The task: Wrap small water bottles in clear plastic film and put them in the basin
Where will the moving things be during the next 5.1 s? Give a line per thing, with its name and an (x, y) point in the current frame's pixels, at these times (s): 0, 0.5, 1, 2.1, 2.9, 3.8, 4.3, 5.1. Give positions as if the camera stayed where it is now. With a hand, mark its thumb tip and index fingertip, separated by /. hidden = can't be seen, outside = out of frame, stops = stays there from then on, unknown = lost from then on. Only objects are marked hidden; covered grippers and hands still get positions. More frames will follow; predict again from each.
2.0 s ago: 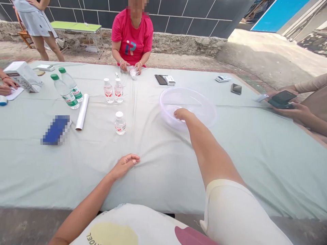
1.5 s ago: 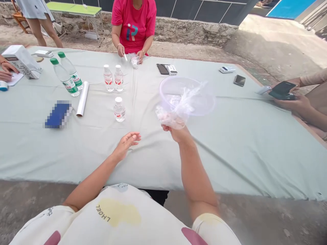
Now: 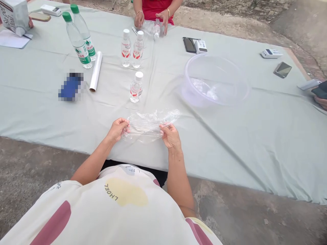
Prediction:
small water bottle with red label: (136, 87) (136, 87) (136, 87) (136, 87) (135, 86) (129, 128) (128, 128) (126, 123)
clear plastic film sheet: (147, 126) (141, 125) (149, 125) (142, 123) (137, 128) stops
left hand: (132, 122)/(127, 124) (124, 122)/(127, 120) (132, 135)/(134, 118) (130, 134)/(127, 114) unknown
right hand: (160, 125)/(165, 125) (155, 115)/(159, 113) (171, 122)/(174, 120) (160, 140)/(165, 143) (131, 92)/(137, 89) (127, 120)/(129, 128) (127, 119)/(134, 127) (129, 120)/(133, 118)

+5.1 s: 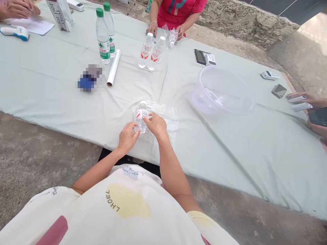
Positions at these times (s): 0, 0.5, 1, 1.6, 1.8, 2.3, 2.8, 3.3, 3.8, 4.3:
small water bottle with red label: (142, 118) (142, 120) (152, 118) (162, 118) (165, 119) (178, 124) (190, 115) (174, 119) (178, 111) (183, 68)
clear plastic film sheet: (154, 122) (152, 123) (158, 119) (163, 119) (166, 118) (177, 122) (190, 114) (175, 119) (176, 112) (182, 70)
left hand: (138, 130)/(138, 126) (139, 130)/(141, 129) (158, 133)/(160, 137) (178, 141)/(179, 138) (178, 147)/(181, 145) (168, 137)/(166, 138) (170, 116)/(174, 124) (161, 116)/(160, 118) (164, 107)/(164, 98) (160, 114)/(162, 111)
right hand: (144, 115)/(147, 114) (143, 99)/(138, 101) (159, 107)/(156, 111) (165, 105)/(166, 101) (158, 118)/(163, 109) (178, 121)/(179, 122) (188, 118)/(191, 112) (197, 121)/(192, 121) (196, 104)/(200, 105) (193, 55)/(193, 54)

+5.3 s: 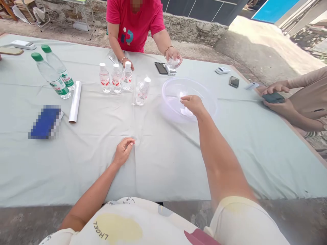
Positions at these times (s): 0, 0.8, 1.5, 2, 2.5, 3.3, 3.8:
clear plastic film sheet: (185, 109) (167, 126) (130, 147) (120, 149) (122, 163) (122, 150) (119, 154)
left hand: (132, 143)/(135, 142) (132, 151)/(133, 152) (129, 148)/(130, 151) (116, 145)/(117, 148) (125, 151)/(125, 155) (102, 149)/(99, 144) (102, 155)/(99, 147)
right hand: (180, 104)/(178, 102) (175, 122)/(181, 114) (139, 159)/(138, 155) (134, 158)/(136, 154) (132, 155)/(135, 156) (157, 148)/(157, 150) (136, 132)/(138, 136)

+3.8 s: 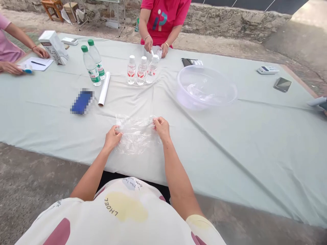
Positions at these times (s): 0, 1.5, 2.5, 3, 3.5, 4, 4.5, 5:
small water bottle with red label: (152, 69) (152, 67) (131, 133) (131, 135) (130, 136) (138, 136) (146, 135) (157, 137)
clear plastic film sheet: (136, 134) (147, 136) (147, 136) (145, 136) (147, 137) (151, 137) (155, 133) (161, 133)
left hand: (122, 132)/(120, 126) (131, 144)/(131, 125) (115, 141)/(115, 142) (120, 149)/(121, 151) (120, 151)/(122, 152) (139, 154)/(141, 160) (157, 157)/(158, 162) (172, 178)/(175, 178)
right hand: (155, 117)/(156, 122) (150, 63)/(154, 54) (126, 117)/(132, 121) (129, 117)/(131, 117) (127, 123)/(125, 124) (137, 124)/(139, 126) (150, 130)/(152, 129) (152, 137)/(158, 128)

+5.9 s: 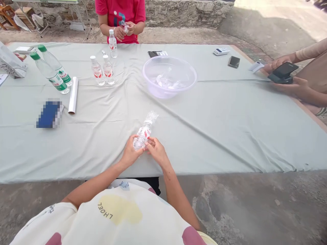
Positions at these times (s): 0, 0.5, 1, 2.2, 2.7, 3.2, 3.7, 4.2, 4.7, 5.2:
small water bottle with red label: (143, 135) (135, 141) (123, 125) (112, 57) stops
clear plastic film sheet: (145, 132) (136, 141) (122, 124) (113, 56) stops
clear plastic film sheet: hidden hidden hidden hidden hidden hidden (131, 128) (126, 128) (119, 136) (120, 135)
left hand: (145, 149)/(139, 138) (127, 149)/(125, 137) (119, 129)/(135, 133) (131, 139)/(138, 139) (133, 144)/(139, 142) (130, 157)/(133, 155) (124, 124)/(133, 128) (125, 127)/(130, 123) (116, 128)/(116, 132) (103, 127)/(101, 130)
right hand: (146, 142)/(146, 139) (160, 127)/(149, 127) (117, 119)/(122, 118) (159, 86)/(162, 86) (176, 75)/(172, 75) unknown

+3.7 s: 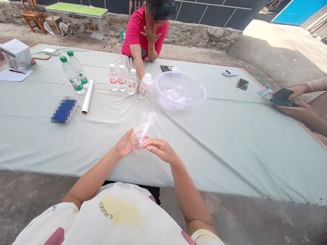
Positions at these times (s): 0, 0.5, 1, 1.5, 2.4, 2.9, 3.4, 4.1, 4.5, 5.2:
small water bottle with red label: (132, 82) (132, 82) (132, 82) (132, 82) (132, 82) (133, 80) (126, 124) (117, 143) (115, 143) (123, 147)
clear plastic film sheet: (143, 132) (138, 132) (129, 139) (129, 138) (135, 139) stops
left hand: (135, 128)/(143, 132) (137, 131)/(140, 128) (127, 130)/(126, 135) (113, 128)/(111, 130) (121, 154)/(123, 132) (123, 154)/(123, 131) (123, 153)/(121, 128) (106, 147)/(104, 144) (108, 156)/(109, 159) (113, 157)/(111, 161)
right hand: (149, 146)/(145, 148) (139, 133)/(137, 136) (143, 133)/(144, 135) (146, 138)/(149, 142) (154, 147)/(149, 133) (130, 87)/(138, 79) (126, 127)/(126, 130) (115, 139)/(125, 142) (110, 139)/(122, 132) (113, 130)/(110, 133)

